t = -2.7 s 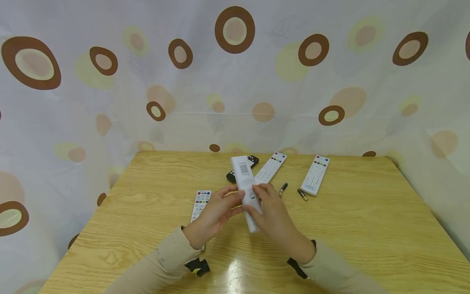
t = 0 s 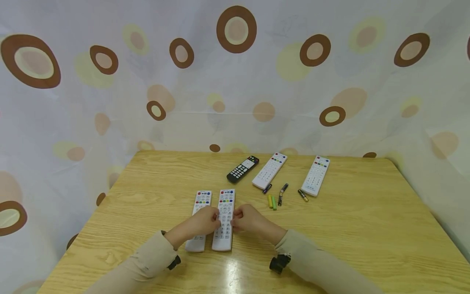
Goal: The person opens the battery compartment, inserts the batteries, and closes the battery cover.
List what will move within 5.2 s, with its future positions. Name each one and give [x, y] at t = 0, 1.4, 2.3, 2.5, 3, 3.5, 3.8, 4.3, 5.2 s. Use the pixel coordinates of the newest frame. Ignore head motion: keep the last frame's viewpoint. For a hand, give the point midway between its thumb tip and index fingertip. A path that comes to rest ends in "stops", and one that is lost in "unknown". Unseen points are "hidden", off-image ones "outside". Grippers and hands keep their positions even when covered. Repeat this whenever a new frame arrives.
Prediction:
black remote control: [243, 168] [243, 168] [250, 164] [251, 163] [251, 162] [251, 161] [250, 161] [245, 165] [258, 178]
left hand: [224, 221] [236, 185] [250, 169] [250, 170] [250, 168] [250, 166] [248, 167] [248, 161] [253, 176]
right hand: [237, 217] [256, 213] [275, 221] [275, 222] [278, 222] [278, 221] [280, 220] [283, 219] [274, 192]

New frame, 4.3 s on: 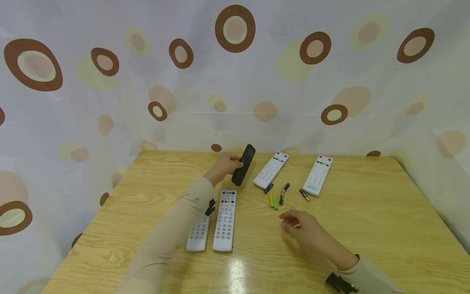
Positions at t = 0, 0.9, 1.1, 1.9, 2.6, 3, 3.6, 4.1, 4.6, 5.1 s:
black remote control: [244, 165] [254, 178] [255, 181] [257, 187] [254, 186] [253, 186] [254, 186] [249, 186] [249, 187] [249, 190]
black battery cover: hidden [253, 193] [254, 196] [257, 203] [255, 200] [255, 201] [265, 193] [271, 197] [281, 222] [277, 226]
left hand: [249, 161] [253, 176] [255, 177] [257, 184] [254, 183] [254, 183] [254, 183] [249, 183] stops
right hand: [283, 219] [274, 192] [267, 189] [263, 202] [259, 195] [261, 190] [269, 190] [281, 189] [286, 212] [285, 217]

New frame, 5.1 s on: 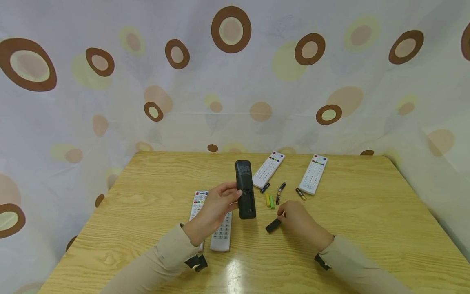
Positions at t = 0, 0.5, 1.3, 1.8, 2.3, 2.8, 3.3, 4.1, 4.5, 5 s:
black and gold battery: [278, 198] [278, 198] [278, 198] [278, 199] [278, 201] [281, 198] [274, 192] [256, 202] [252, 203] [252, 206]
right hand: [281, 216] [280, 221] [285, 212] [282, 194] [282, 198] [285, 197] [280, 190] [262, 207] [260, 209] [261, 201]

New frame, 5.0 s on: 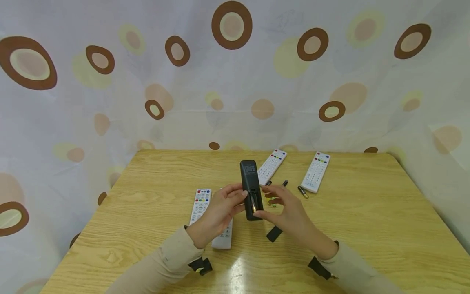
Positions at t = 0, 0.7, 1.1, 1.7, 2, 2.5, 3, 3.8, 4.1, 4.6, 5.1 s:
black and gold battery: [303, 192] [303, 192] [303, 192] [300, 189] [299, 191] [292, 190] [270, 196] [260, 205] stops
right hand: [262, 199] [266, 199] [272, 199] [306, 191] [307, 193] [299, 190] [277, 189] [263, 198] [261, 204] stops

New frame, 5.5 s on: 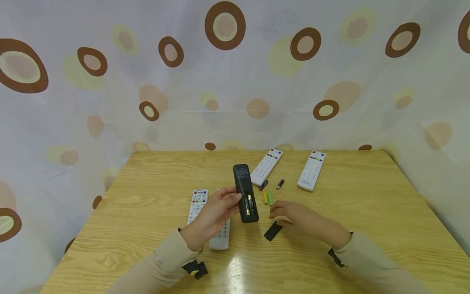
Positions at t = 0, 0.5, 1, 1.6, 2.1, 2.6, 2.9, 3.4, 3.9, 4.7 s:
black battery cover: [273, 231] [272, 232] [268, 225] [270, 202] [263, 196] [254, 205] [254, 207] [253, 209] stops
right hand: [277, 218] [278, 227] [281, 222] [278, 199] [275, 187] [263, 191] [261, 194] [258, 197] [262, 193] [266, 193]

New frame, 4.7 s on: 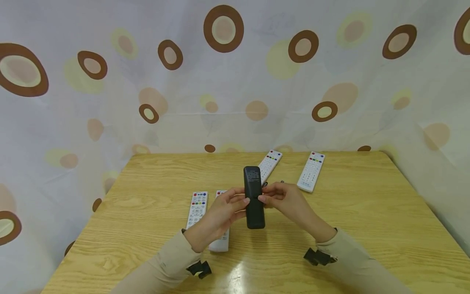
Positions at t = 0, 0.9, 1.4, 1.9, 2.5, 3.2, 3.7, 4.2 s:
black remote control: [254, 197] [254, 199] [251, 197] [248, 199] [249, 195] [250, 198] [247, 208] [247, 219]
left hand: [254, 193] [254, 195] [253, 193] [250, 194] [251, 190] [249, 195] [247, 206] [249, 215]
right hand: [265, 194] [268, 193] [275, 184] [267, 192] [254, 195] [255, 194] [256, 204] [258, 216]

